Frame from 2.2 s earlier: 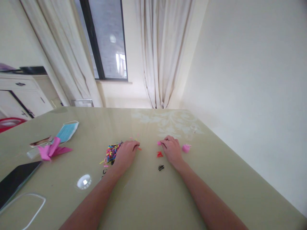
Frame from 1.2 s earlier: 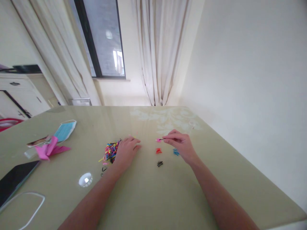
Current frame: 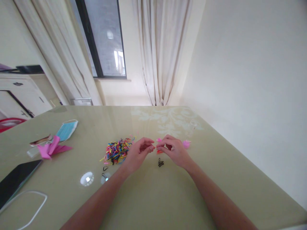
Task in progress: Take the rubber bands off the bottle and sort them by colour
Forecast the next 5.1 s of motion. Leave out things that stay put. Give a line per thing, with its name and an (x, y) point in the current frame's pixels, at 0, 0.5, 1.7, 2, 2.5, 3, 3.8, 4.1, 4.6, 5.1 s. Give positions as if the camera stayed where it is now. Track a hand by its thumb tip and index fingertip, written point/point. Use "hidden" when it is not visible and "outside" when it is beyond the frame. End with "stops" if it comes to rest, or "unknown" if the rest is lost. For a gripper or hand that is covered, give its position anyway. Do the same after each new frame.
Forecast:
red paper clip: (155, 146) (169, 136) hidden hidden hidden hidden hidden hidden hidden hidden
pink paper clip: hidden hidden (154, 146) (166, 135) (164, 135) (159, 139) hidden hidden hidden hidden
black paper clip: hidden hidden hidden hidden hidden hidden (153, 146) (154, 147) (168, 134) (162, 150)
left hand: (154, 146)/(154, 143) (133, 143)/(133, 143) (150, 145)/(151, 146) (135, 144)/(136, 141) (134, 142)/(134, 143) (135, 142)/(135, 143) (152, 147)/(152, 145) (153, 148)/(153, 145) (133, 143)/(137, 140) (135, 143)/(138, 141)
right hand: (157, 146)/(157, 147) (171, 137)/(171, 136) (157, 144)/(157, 146) (168, 137)/(168, 137) (167, 136)/(166, 136) (162, 137)/(160, 140) (154, 149)/(154, 148) (154, 149)/(153, 148) (172, 136)/(172, 135) (163, 148)/(164, 149)

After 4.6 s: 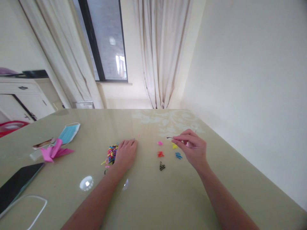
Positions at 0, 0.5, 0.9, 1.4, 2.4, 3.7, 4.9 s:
black paper clip: (169, 137) (163, 153) (160, 168) hidden hidden hidden hidden
left hand: (135, 147)/(138, 143) (136, 146)/(139, 145) (138, 146)/(139, 147) (143, 148)/(147, 147) (143, 152)/(145, 149) (154, 150)/(154, 152) (136, 145)/(139, 145)
right hand: (173, 140)/(173, 139) (164, 152)/(165, 152) (160, 166)/(161, 166) (155, 153)/(154, 151) (174, 136)/(174, 138) (156, 149)/(156, 153) (162, 151)/(160, 153)

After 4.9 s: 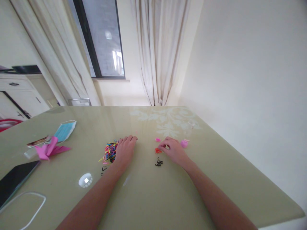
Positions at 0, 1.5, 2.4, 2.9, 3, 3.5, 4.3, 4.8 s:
blue paper clip: hidden (153, 146) (171, 131) (172, 134) (173, 139) (176, 149) hidden hidden
left hand: (134, 142)/(137, 141) (152, 147)/(150, 142) (136, 143)/(136, 145) (132, 141)/(133, 143) (132, 141)/(133, 143) (143, 141)/(144, 141) (154, 146)/(152, 144) (154, 146)/(153, 145)
right hand: (160, 147)/(158, 149) (155, 146)/(155, 148) (174, 132)/(174, 136) (176, 135)/(175, 137) (175, 139)/(175, 140) (177, 149)/(179, 151) (155, 146)/(154, 147) (156, 143)/(155, 146)

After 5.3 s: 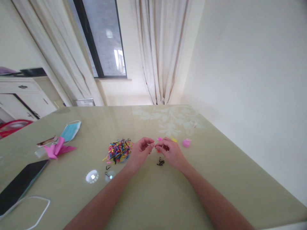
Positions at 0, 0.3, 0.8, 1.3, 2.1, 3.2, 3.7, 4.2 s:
pink paper clip: (154, 146) (159, 141) (164, 138) (160, 138) hidden hidden hidden hidden
blue paper clip: hidden hidden hidden hidden (153, 144) (175, 147) hidden hidden
red paper clip: hidden hidden hidden hidden hidden hidden (148, 143) (155, 150)
left hand: (154, 144)/(154, 143) (144, 144)/(144, 144) (136, 143)/(138, 144) (137, 138)/(140, 136) (152, 143)/(150, 139) (137, 142)/(137, 144) (147, 142)/(146, 143) (155, 149)/(153, 146)
right hand: (156, 146)/(155, 150) (161, 140)/(159, 142) (166, 136)/(164, 138) (162, 139)/(161, 140) (156, 143)/(154, 144) (178, 147)/(177, 149) (167, 143)/(165, 143) (155, 149)/(155, 150)

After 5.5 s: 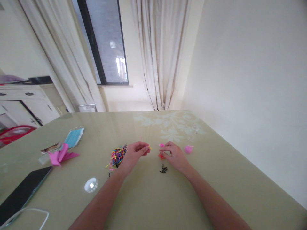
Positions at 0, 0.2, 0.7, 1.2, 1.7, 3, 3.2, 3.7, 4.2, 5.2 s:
yellow paper clip: (151, 148) (154, 150) (157, 147) (174, 138) (176, 145) hidden hidden hidden hidden hidden
left hand: (150, 147)/(149, 147) (154, 150)/(153, 149) (151, 148)/(151, 148) (140, 152)/(141, 154) (145, 147)/(147, 148) (145, 148)/(145, 147) (139, 149)/(139, 147) (141, 144)/(144, 138) (142, 144)/(144, 143) (153, 150)/(151, 148)
right hand: (160, 152)/(158, 151) (156, 152)/(155, 150) (161, 147)/(161, 149) (176, 139)/(175, 142) (179, 143)/(178, 145) (163, 147)/(162, 145) (166, 145)/(165, 143) (163, 144)/(161, 145) (163, 145)/(161, 146) (154, 152)/(155, 149)

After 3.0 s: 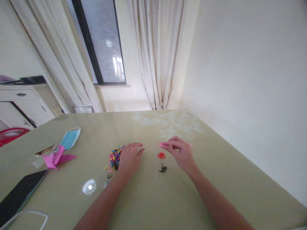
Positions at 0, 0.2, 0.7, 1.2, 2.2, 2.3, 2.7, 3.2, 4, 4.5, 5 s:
pink paper clip: hidden hidden hidden hidden (152, 149) (152, 150) (154, 151) (153, 151) (164, 139) (162, 144) (162, 143)
left hand: (144, 148)/(144, 147) (138, 150)/(138, 147) (140, 144)/(143, 138) (141, 144)/(143, 143) (152, 149)/(150, 148) (153, 150)/(151, 148) (154, 151)/(154, 151) (153, 150)/(153, 151) (135, 150)/(135, 152) (134, 146)/(135, 146) (134, 144)/(136, 145)
right hand: (162, 146)/(161, 144) (165, 144)/(164, 142) (162, 143)/(160, 144) (162, 144)/(160, 145) (154, 152)/(154, 149) (154, 152)/(154, 151) (156, 150)/(156, 151) (155, 150)/(155, 152) (165, 140)/(164, 143) (163, 143)/(161, 145) (164, 143)/(159, 142)

